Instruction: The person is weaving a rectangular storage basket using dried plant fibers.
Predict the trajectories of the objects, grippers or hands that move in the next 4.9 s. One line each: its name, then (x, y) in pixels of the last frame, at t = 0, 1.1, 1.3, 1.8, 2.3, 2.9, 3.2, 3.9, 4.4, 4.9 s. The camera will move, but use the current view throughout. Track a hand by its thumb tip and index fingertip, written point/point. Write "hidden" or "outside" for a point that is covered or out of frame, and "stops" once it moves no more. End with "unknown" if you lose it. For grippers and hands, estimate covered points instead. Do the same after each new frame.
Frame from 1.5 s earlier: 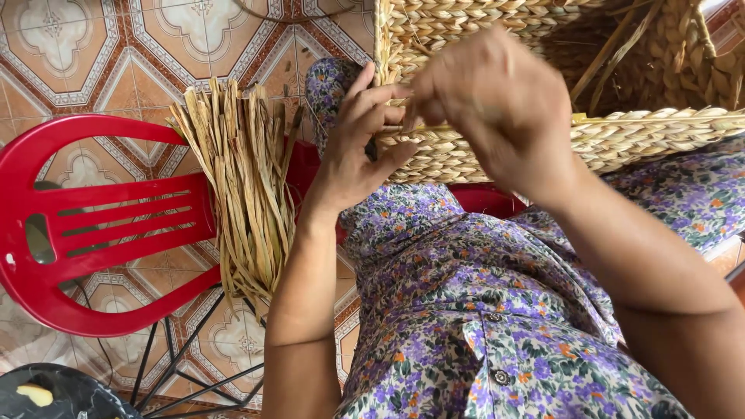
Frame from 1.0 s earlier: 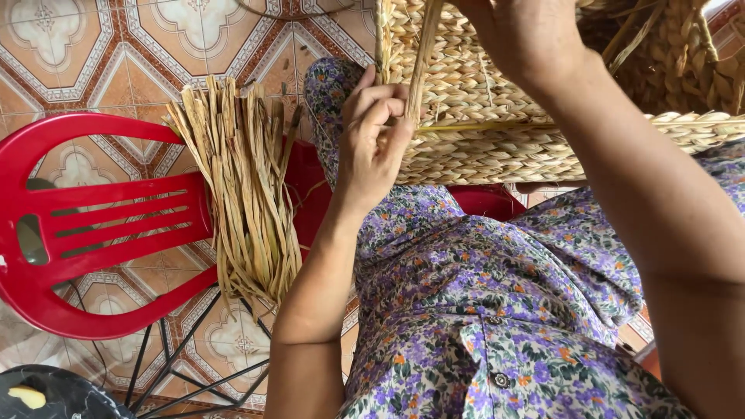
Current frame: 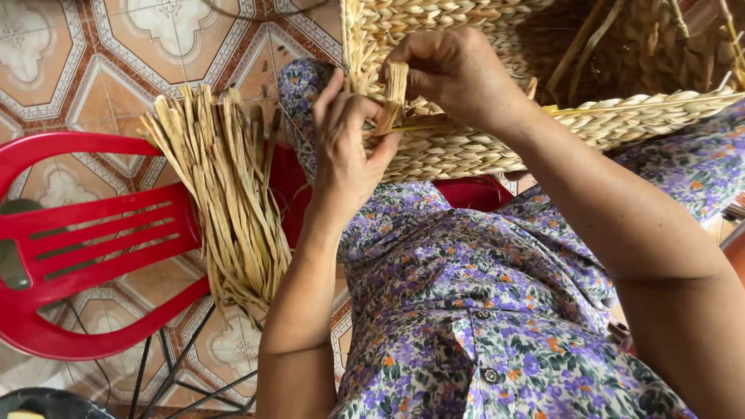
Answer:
rectangular woven basket in progress: (541, 76) (527, 72) (525, 73) (528, 73) (530, 72) (524, 72) (524, 74) (533, 80) (546, 83) (524, 92)
flat dried fiber strip: (395, 91) (395, 97) (394, 96) (400, 101) (388, 85) (416, 180) (421, 186) (435, 210) (416, 85) (398, 60)
left hand: (401, 130)/(379, 118) (398, 137)/(378, 120) (398, 138)/(379, 118) (401, 132)/(382, 121) (391, 116)/(383, 121) (397, 112)/(384, 118) (399, 110)/(386, 114) (404, 135)/(399, 127) (399, 136)/(400, 129) (405, 124)/(403, 118)
right hand: (395, 78)/(388, 72) (399, 79)/(392, 73) (402, 80)/(397, 75) (397, 106)/(399, 87) (420, 110)/(425, 95) (429, 237)/(436, 225) (420, 183)/(409, 165) (433, 216)/(419, 203) (415, 106)/(414, 110) (409, 21)/(405, 6)

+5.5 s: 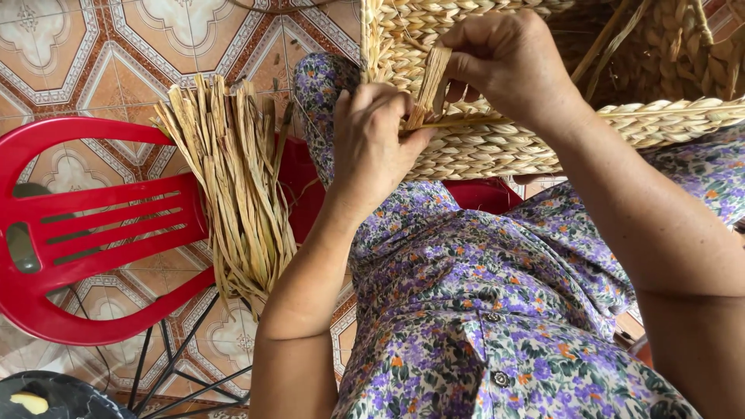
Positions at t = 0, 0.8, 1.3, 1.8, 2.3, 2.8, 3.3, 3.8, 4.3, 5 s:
rectangular woven basket in progress: (565, 76) (557, 74) (551, 79) (549, 78) (555, 77) (575, 84) (576, 78) (571, 76) (569, 75) (560, 75)
flat dried fiber strip: (432, 79) (427, 102) (433, 105) (451, 175) (454, 197) (447, 68) (434, 82) (433, 91) (436, 88) (430, 104)
left hand: (435, 134)/(410, 111) (421, 138)/(406, 117) (422, 117)/(407, 121) (425, 110)/(412, 117) (429, 135)/(431, 130) (432, 132)/(432, 124) (433, 128)/(419, 115) (433, 132)/(414, 114) (432, 123)/(416, 117) (431, 123)/(415, 118)
right hand: (440, 57)/(436, 57) (449, 105)/(445, 91) (446, 144)/(445, 134) (453, 178)/(434, 158) (455, 209)/(443, 195) (454, 47)/(474, 41) (446, 49)/(444, 39) (438, 71)/(431, 64) (439, 77)/(437, 76) (439, 102)/(435, 86)

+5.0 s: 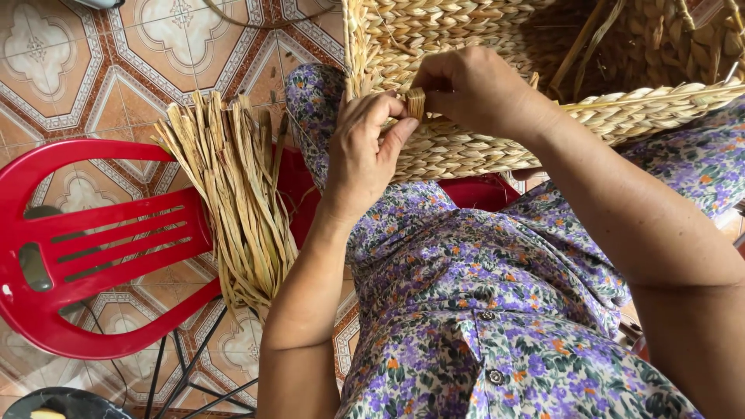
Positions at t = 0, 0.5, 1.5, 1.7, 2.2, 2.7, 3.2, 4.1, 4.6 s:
rectangular woven basket in progress: (541, 65) (539, 67) (544, 69) (551, 73) (558, 69) (551, 67) (548, 64) (542, 72) (558, 73)
flat dried fiber strip: (416, 102) (420, 107) (442, 119) (430, 67) (437, 86) (430, 99) (434, 101) (450, 155) (440, 86)
left hand: (417, 121)/(401, 116) (421, 115)/(405, 117) (428, 132)/(428, 121) (426, 103)/(421, 115) (450, 131)/(425, 113) (437, 125)/(413, 91) (418, 109)/(415, 112) (435, 123)/(438, 116) (433, 115)/(428, 117)
right hand: (426, 99)/(421, 84) (433, 144)/(436, 136) (442, 121)/(440, 119) (445, 44)/(454, 8) (451, 64)/(443, 56) (443, 89)/(437, 71) (462, 128)/(456, 92) (460, 188)/(472, 191) (457, 60)/(428, 50)

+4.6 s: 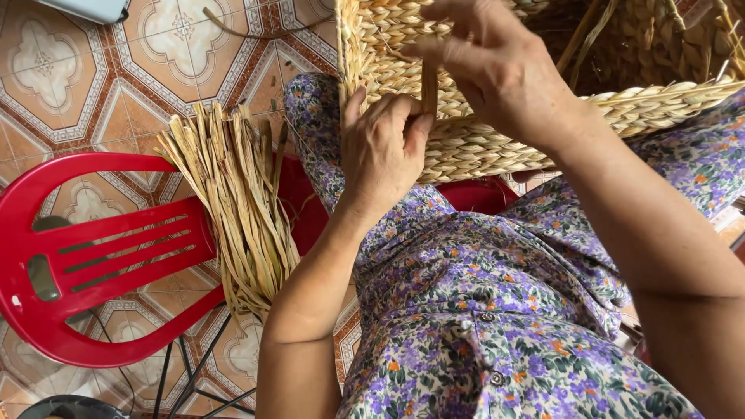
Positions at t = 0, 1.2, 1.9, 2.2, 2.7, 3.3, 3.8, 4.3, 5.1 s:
rectangular woven basket in progress: (547, 68) (537, 65) (530, 68) (530, 71) (541, 74) (536, 70) (539, 66) (533, 66) (529, 74)
flat dried fiber strip: (430, 84) (433, 108) (441, 118) (452, 139) (429, 87) (437, 108) (432, 116) (446, 116) (459, 129)
left hand: (425, 114)/(420, 116) (430, 116)/(415, 115) (430, 119)/(425, 111) (430, 133)/(437, 119) (433, 111)/(423, 119) (447, 129)/(427, 108) (440, 128)/(421, 95) (431, 100)/(428, 77) (443, 118)/(436, 112)
right hand: (445, 57)/(415, 48) (444, 111)/(441, 100) (452, 144)/(458, 140) (479, 155)/(486, 164) (461, 60)/(440, 63) (455, 96)/(449, 83) (449, 112)/(441, 99) (472, 135)/(475, 117) (466, 138)/(465, 123)

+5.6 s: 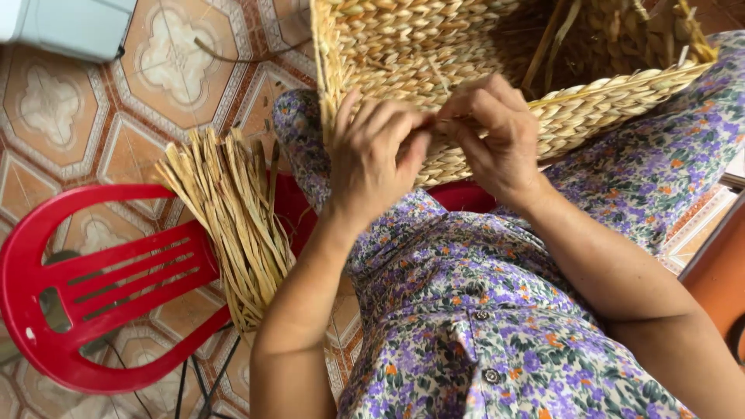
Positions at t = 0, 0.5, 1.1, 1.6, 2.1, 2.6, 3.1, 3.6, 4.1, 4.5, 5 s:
rectangular woven basket in progress: (501, 68) (470, 71) (475, 105) (472, 106) (463, 101) (469, 103) (528, 103) (476, 87) stops
long tan fiber strip: hidden outside outside outside outside outside outside (568, 256) (529, 227) (510, 224) (518, 238)
black-handled scissors: hidden outside outside outside outside outside outside outside (727, 306) outside (607, 257)
left hand: (431, 133)/(422, 125) (417, 111)/(408, 120) (413, 129)/(403, 141) (415, 126)/(396, 136) (405, 114)/(388, 123) (411, 120)/(393, 129) (440, 158)/(440, 155) (496, 146)/(505, 150) (478, 131)/(477, 128) (469, 137)/(472, 133) (490, 160)/(495, 150)
right hand: (437, 120)/(448, 121) (620, 92)/(653, 63) (610, 141)/(685, 102) outside outside outside outside (672, 251)/(683, 243) (707, 329)/(733, 330) (740, 334)/outside (565, 270)/(625, 190)

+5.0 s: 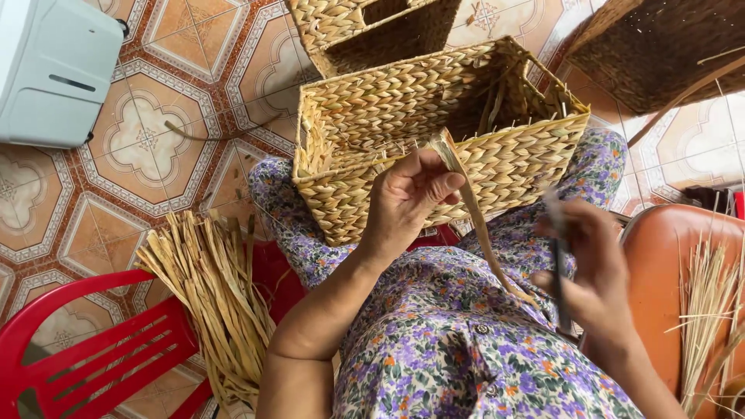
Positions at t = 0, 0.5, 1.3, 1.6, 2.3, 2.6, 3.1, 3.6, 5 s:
long tan fiber strip: (478, 223) (438, 218) (425, 234) (387, 233) (371, 179) (379, 175) (376, 177) (418, 178) (422, 186)
black-handled scissors: (559, 262) (475, 204) (509, 189) (532, 173) (532, 167) (532, 169) (556, 184) (555, 190) hidden
left hand: (454, 182)/(458, 175) (439, 183)/(441, 176) (415, 170)/(429, 171) (392, 168)/(398, 172) (408, 189)/(403, 181) (408, 188)/(407, 181) (415, 181)/(420, 172) (438, 176)/(438, 168) (367, 196)/(367, 192)
right hand: (526, 275)/(564, 205) (462, 248)/(480, 189) (503, 236)/(501, 164) (533, 229)/(535, 149) (552, 231)/(507, 134) (554, 222)/(515, 145) (586, 216)/(549, 167) (568, 238)/(552, 171) (656, 189)/(641, 188)

